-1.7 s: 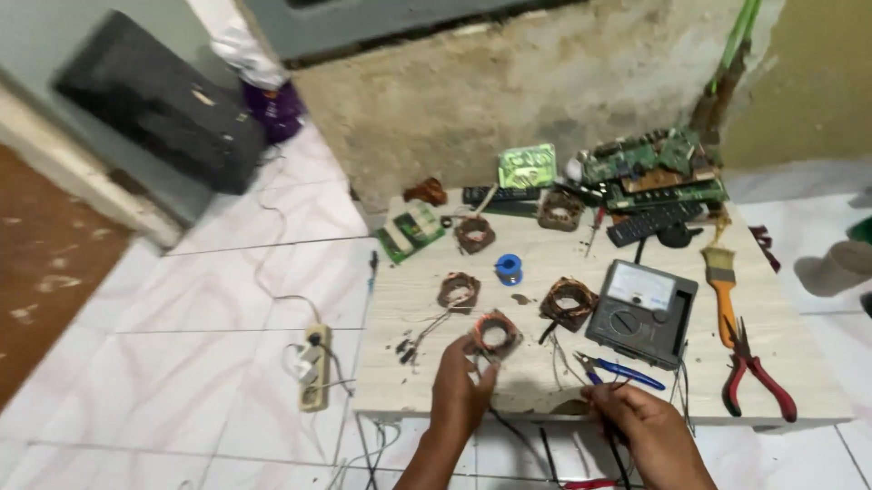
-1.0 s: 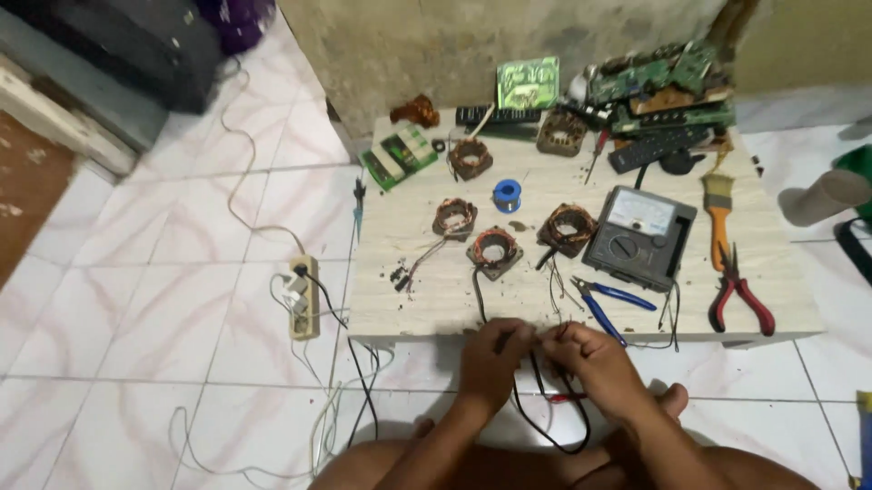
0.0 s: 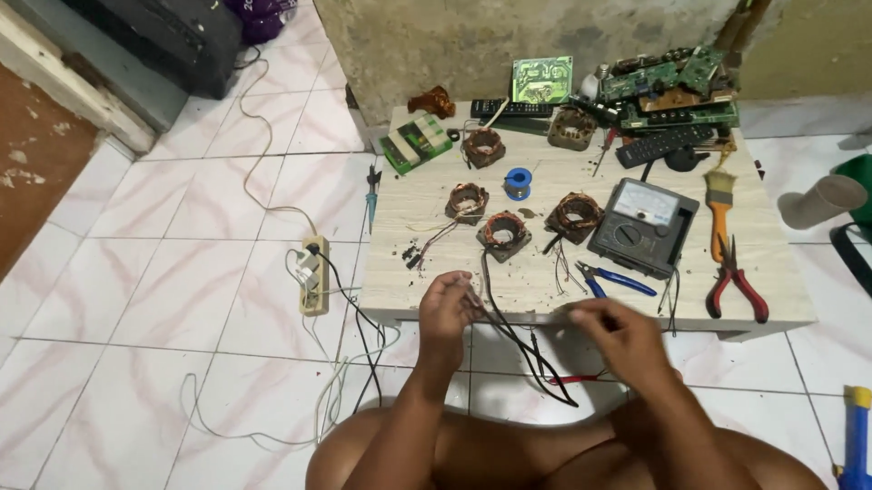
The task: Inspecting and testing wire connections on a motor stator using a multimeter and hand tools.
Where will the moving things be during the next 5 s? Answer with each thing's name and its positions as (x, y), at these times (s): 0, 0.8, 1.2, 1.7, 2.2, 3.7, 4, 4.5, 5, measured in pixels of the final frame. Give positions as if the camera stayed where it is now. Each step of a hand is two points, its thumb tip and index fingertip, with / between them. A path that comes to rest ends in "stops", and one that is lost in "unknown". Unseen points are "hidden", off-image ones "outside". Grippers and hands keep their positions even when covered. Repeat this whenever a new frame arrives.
copper-wound motor stator: (504, 235) (504, 235) (504, 235) (497, 267) (504, 272) (516, 275) stops
blue-handled wire cutters: (604, 279) (612, 281) (629, 278) (590, 290) (576, 303) (559, 311) stops
black power cord: (534, 365) (507, 304) (529, 366) stops
left hand: (464, 283)/(469, 275) (486, 294)/(489, 291) (501, 290)/(473, 264) (514, 288)/(502, 250) (522, 284)/(515, 258) (527, 296)/(526, 271) stops
right hand: (579, 317)/(575, 308) (626, 293)/(626, 287) (641, 276)/(637, 297) (604, 284)/(575, 283) (563, 312)/(579, 313) (550, 315)/(559, 305) (547, 310)/(560, 298) (548, 311)/(560, 303) (547, 307)/(560, 296)

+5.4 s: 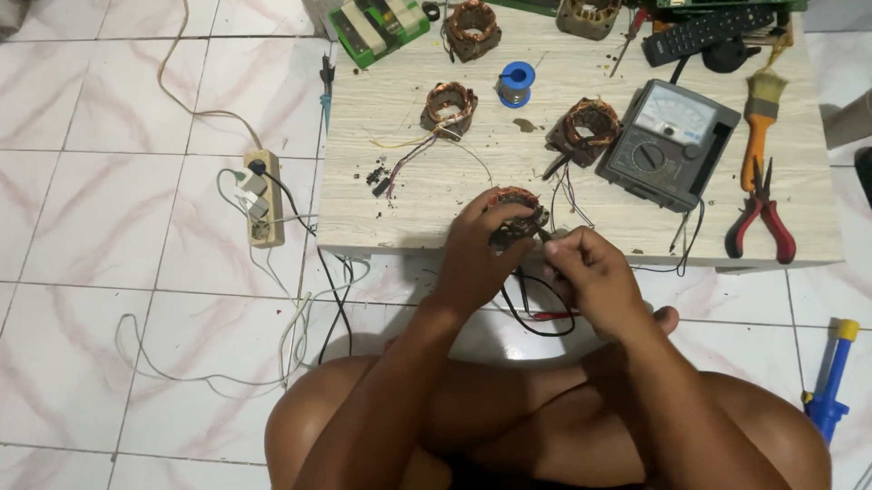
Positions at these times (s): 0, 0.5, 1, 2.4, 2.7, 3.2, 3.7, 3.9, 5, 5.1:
blue-handled wire cutters: (552, 245) (577, 242) (567, 249) (552, 250) (554, 261) (611, 230) (569, 249) (568, 252) (598, 252) (594, 252)
left hand: (534, 236)/(531, 207) (534, 233)/(528, 200) (531, 237)/(524, 210) (529, 241)/(521, 218) (532, 238)/(523, 214) (533, 245)/(528, 223) (532, 247)/(526, 226) (534, 247)/(530, 226) (520, 236)/(515, 213) (512, 236)/(513, 217)
right hand: (553, 246)/(558, 253) (561, 246)/(576, 229) (552, 250)/(570, 230) (550, 248)/(554, 258) (551, 240)/(549, 253) (587, 234)/(608, 217) (553, 252)/(573, 233) (549, 253)/(566, 235) (601, 244)/(591, 227) (591, 251)/(585, 216)

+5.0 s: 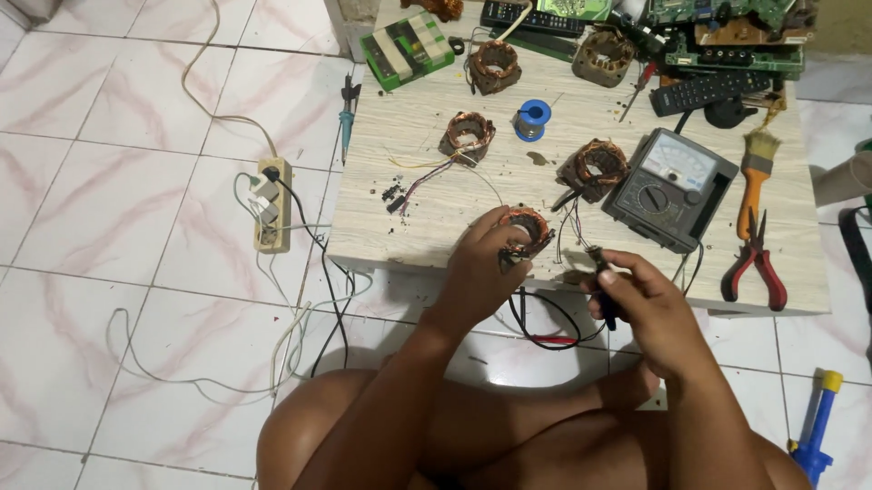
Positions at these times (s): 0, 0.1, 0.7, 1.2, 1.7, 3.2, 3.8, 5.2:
copper-wound motor stator: (522, 234) (521, 234) (526, 234) (529, 240) (530, 239) (530, 236) (529, 238) (538, 243)
blue-handled wire cutters: (604, 283) (600, 283) (586, 285) (598, 278) (575, 293) (565, 293) (554, 299) (586, 278)
left hand: (529, 261)/(526, 239) (522, 261)/(524, 243) (524, 263)/(525, 249) (540, 291)/(533, 253) (534, 267)/(534, 252) (530, 252)/(536, 238) (527, 252)/(532, 247) (540, 263)/(541, 249)
right hand: (608, 275)/(598, 258) (598, 281)/(593, 247) (597, 275)/(583, 267) (585, 286)/(588, 266) (563, 299)/(575, 267) (572, 275)/(560, 287) (560, 276)/(531, 276) (564, 277)/(572, 270)

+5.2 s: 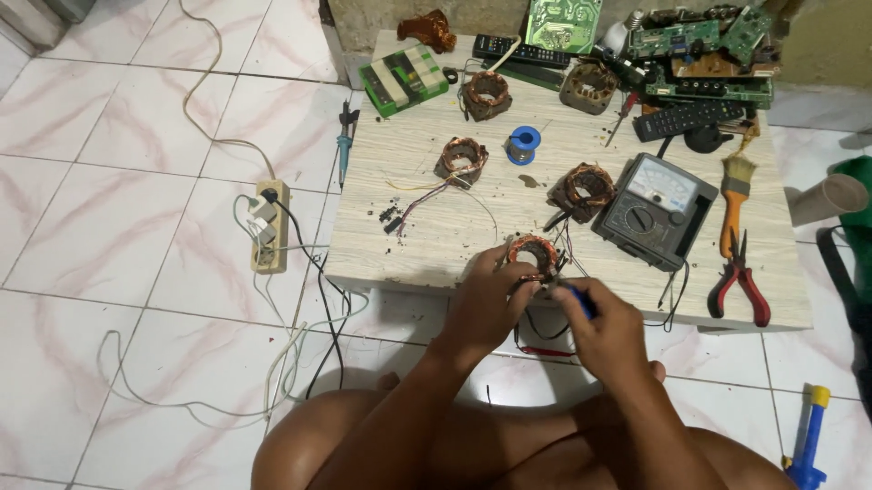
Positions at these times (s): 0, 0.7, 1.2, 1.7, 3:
blue-handled wire cutters: (576, 295) (596, 264) (604, 267) stops
left hand: (532, 281)/(533, 268) (531, 263)/(531, 260) (533, 271)/(530, 265) (535, 267)/(530, 263) (555, 280)/(557, 283)
right hand: (556, 295)/(563, 288) (581, 269)/(602, 247) (553, 283)/(552, 258) (533, 311)/(530, 306) (570, 294)/(570, 292)

